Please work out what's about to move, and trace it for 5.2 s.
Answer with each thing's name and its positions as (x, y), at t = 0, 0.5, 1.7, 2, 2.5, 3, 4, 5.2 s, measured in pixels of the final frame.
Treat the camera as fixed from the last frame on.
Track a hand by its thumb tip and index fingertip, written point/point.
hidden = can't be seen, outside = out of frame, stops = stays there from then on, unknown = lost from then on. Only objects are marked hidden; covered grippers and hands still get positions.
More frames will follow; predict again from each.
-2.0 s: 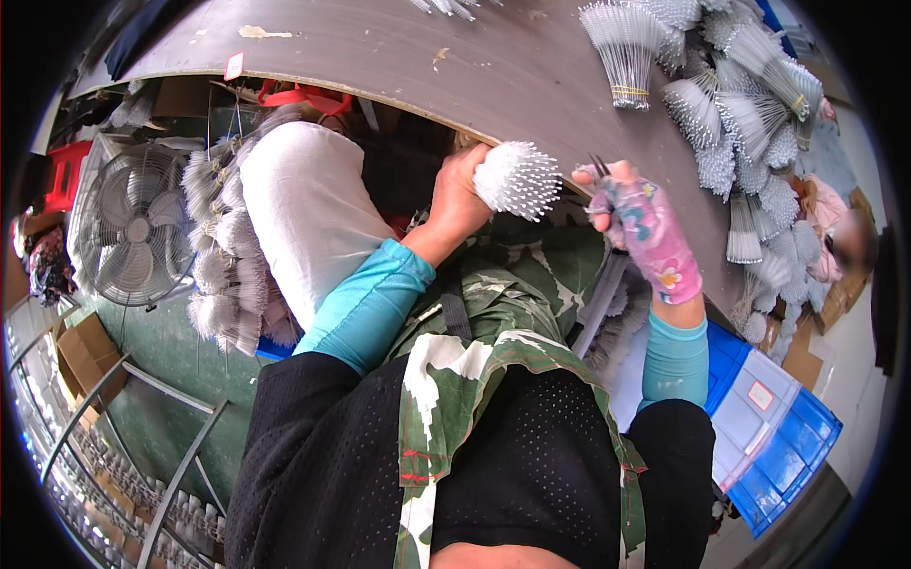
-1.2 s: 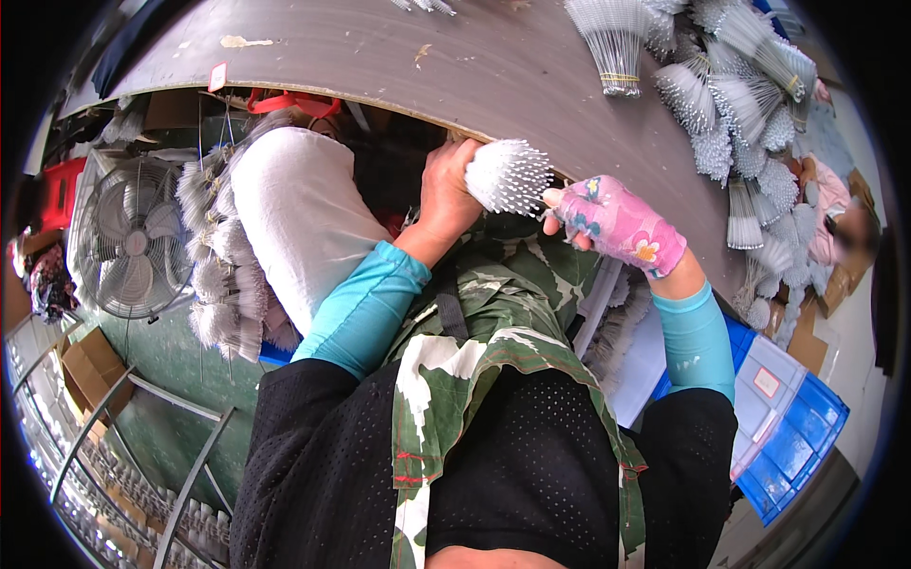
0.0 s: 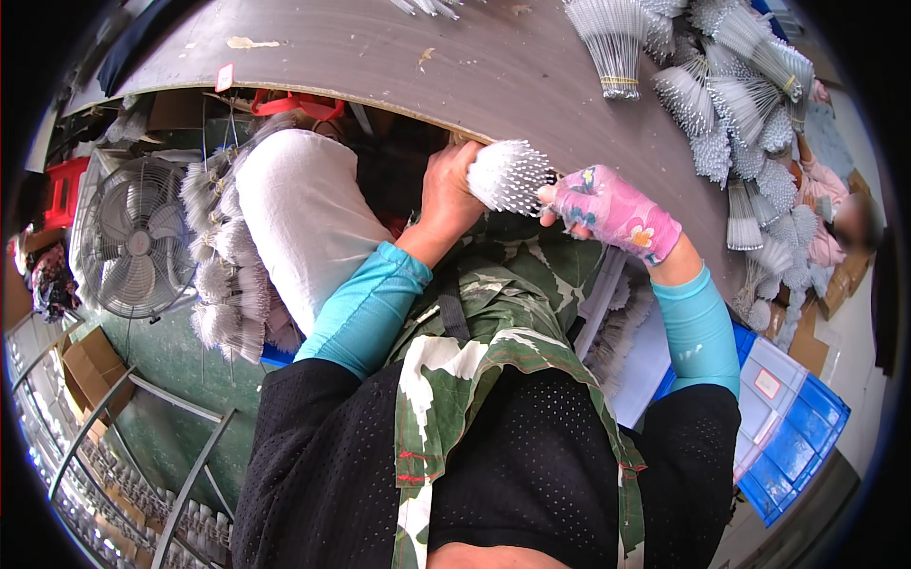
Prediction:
right hand: (543, 191)/(555, 224) (535, 195)/(568, 200) (551, 191)/(579, 194) (544, 181)/(575, 181) (534, 174)/(563, 168) (535, 178)/(574, 192) (547, 198)/(571, 220) (546, 198)/(571, 223)

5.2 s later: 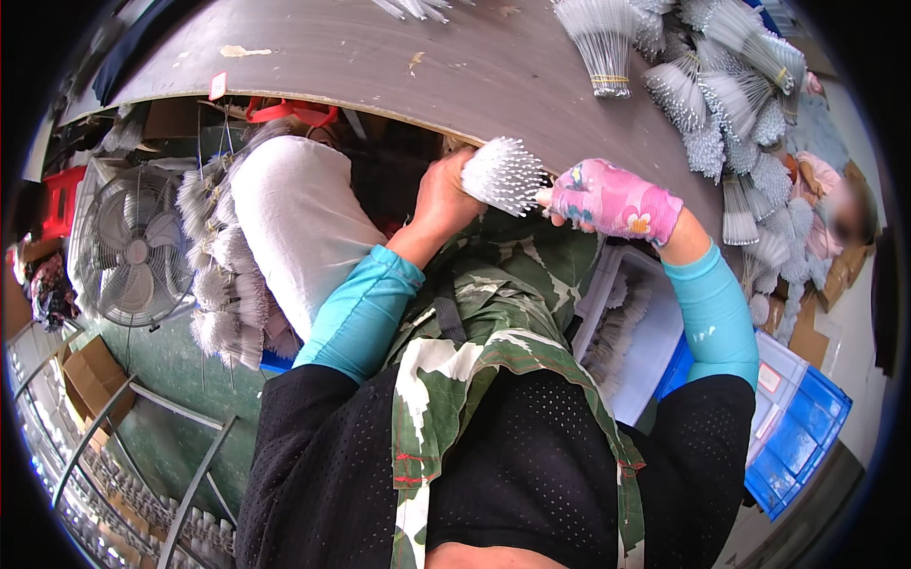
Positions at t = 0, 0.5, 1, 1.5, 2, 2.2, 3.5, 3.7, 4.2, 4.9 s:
bundle of thin white brushes: (503, 176) (507, 179) (507, 179) (509, 177) (530, 167) (521, 167) (493, 168) stops
small metal thread snips: (542, 209) (543, 198) (544, 187) (544, 174) (574, 167) (565, 166) hidden hidden (540, 195) (538, 204)
left hand: (488, 189)/(485, 169) (489, 180)/(482, 165) (487, 179)/(479, 166) (490, 180)/(483, 165) (535, 227)/(546, 187) (528, 226)/(532, 179) (498, 191)/(497, 165) (500, 191)/(498, 165) stops
right hand: (539, 198)/(565, 223) (529, 175)/(559, 202) (524, 167)/(548, 200) (559, 160)/(566, 202) (539, 208)/(555, 125) (517, 204)/(545, 136) (531, 181)/(556, 185) (531, 181)/(558, 180) (544, 191)/(561, 215) (535, 189)/(562, 203)

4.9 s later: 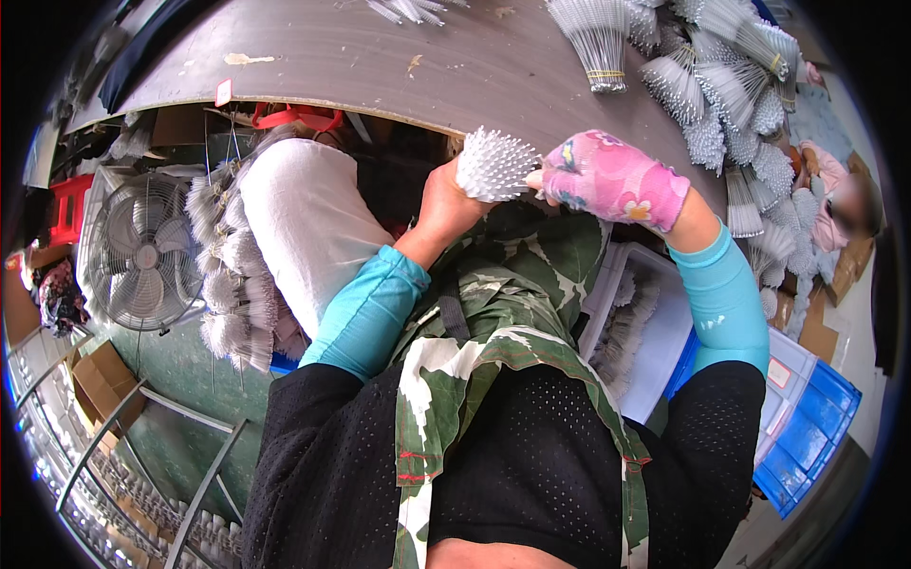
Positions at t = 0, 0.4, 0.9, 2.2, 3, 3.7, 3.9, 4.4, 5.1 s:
small metal thread snips: (537, 199) (536, 204) (531, 202) (589, 170) (551, 197) (543, 202) (543, 203) (549, 198) (542, 170)
left hand: (506, 193)/(496, 162) (497, 192)/(498, 165) (506, 191)/(493, 162) (529, 219)/(538, 167) (508, 183)/(505, 158) (503, 185)/(500, 163) (502, 185)/(500, 162) stops
right hand: (533, 184)/(561, 197) (541, 198)/(553, 227) (536, 200)/(552, 220) (574, 188)/(571, 125) (517, 214)/(553, 139) (545, 194)/(545, 223) (543, 193)/(541, 219) (557, 189)/(551, 224) (538, 156)/(560, 187)

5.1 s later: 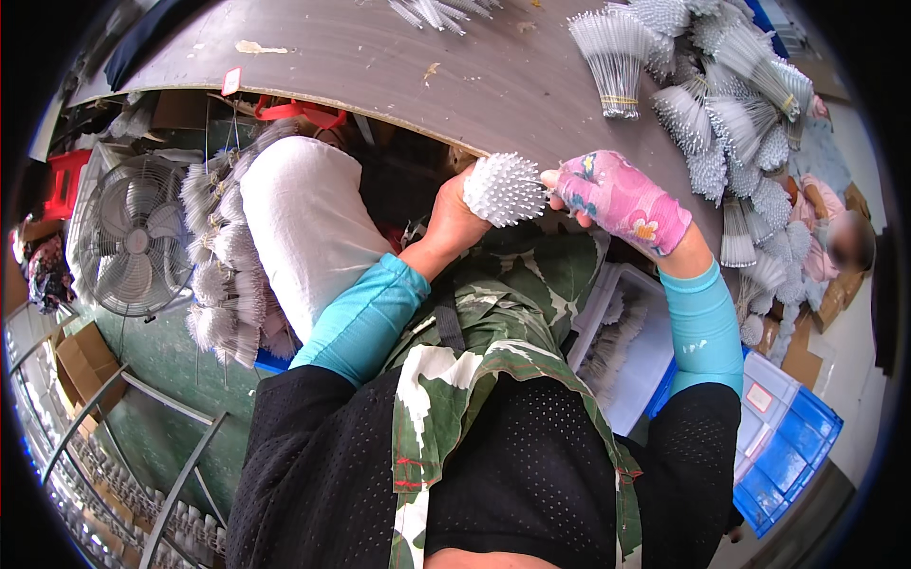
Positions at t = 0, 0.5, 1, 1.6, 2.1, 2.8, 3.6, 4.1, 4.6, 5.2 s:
small metal thread snips: (549, 191) hidden hidden hidden hidden hidden hidden (554, 189) (585, 168) (565, 197)
left hand: (508, 200)/(506, 170) (514, 198)/(511, 169) (515, 198)/(509, 169) (514, 198)/(509, 170) (509, 200)/(508, 167) (511, 205)/(509, 172) (514, 207)/(509, 172) (514, 206)/(513, 174) (522, 210)/(522, 181) (519, 209)/(523, 184)
right hand: (547, 178)/(565, 209) (541, 168)/(586, 184) (539, 175)/(563, 163) (536, 171)/(566, 180) (537, 192)/(570, 200) (535, 187)/(564, 213) (538, 193)/(557, 186) (566, 186)/(578, 202) (570, 189)/(562, 169) (551, 215)/(546, 190)

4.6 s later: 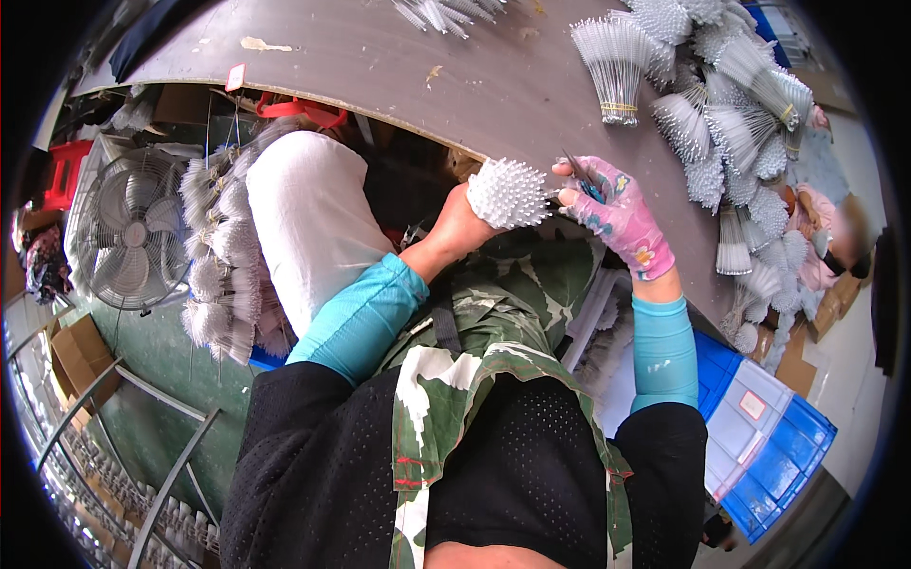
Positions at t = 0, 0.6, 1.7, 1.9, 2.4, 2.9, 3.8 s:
bundle of thin white brushes: (507, 193) (503, 197) (516, 216) (509, 201) stops
small metal thread snips: (581, 174) (561, 201) (573, 204) (567, 201) (570, 191) (576, 198) (563, 197)
right hand: (566, 193)/(558, 174) (546, 219)/(542, 195) (542, 218)/(547, 190) (543, 206)/(548, 183) (539, 197)/(549, 169) (591, 186)/(577, 190) (559, 184)/(594, 208)

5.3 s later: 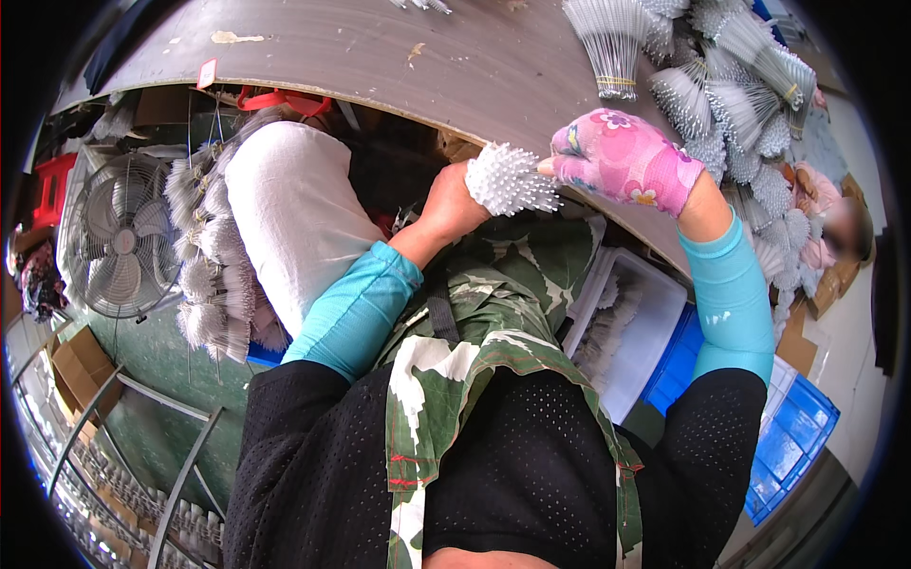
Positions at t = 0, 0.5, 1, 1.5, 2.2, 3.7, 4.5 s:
right hand: (547, 167)/(571, 159) (548, 176)/(569, 171) (542, 172)/(576, 191) (541, 173)/(572, 202) (536, 172)/(565, 185) (533, 172)/(556, 151) (549, 173)/(572, 185)

